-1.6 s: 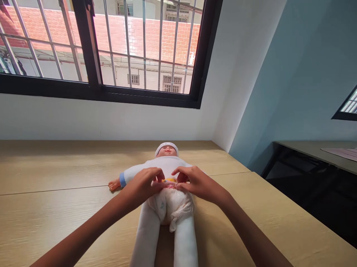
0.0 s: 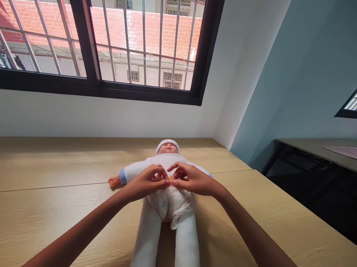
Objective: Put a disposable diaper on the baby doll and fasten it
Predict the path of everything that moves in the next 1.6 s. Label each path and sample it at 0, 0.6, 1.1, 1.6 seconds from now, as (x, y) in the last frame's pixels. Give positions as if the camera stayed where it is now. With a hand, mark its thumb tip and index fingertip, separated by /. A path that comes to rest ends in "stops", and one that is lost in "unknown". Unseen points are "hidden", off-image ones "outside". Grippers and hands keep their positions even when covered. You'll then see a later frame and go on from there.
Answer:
right hand: (170, 184)/(167, 177) (173, 186)/(177, 180) stops

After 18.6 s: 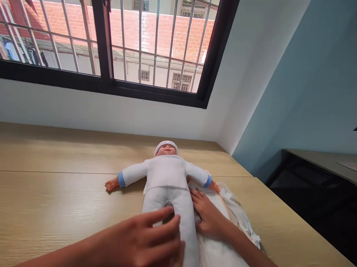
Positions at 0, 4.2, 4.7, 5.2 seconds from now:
white disposable diaper: (226, 226) (126, 240) stops
right hand: (190, 223)/(179, 199) (188, 202)/(180, 187) (177, 187)/(177, 189) (180, 188)/(182, 192)

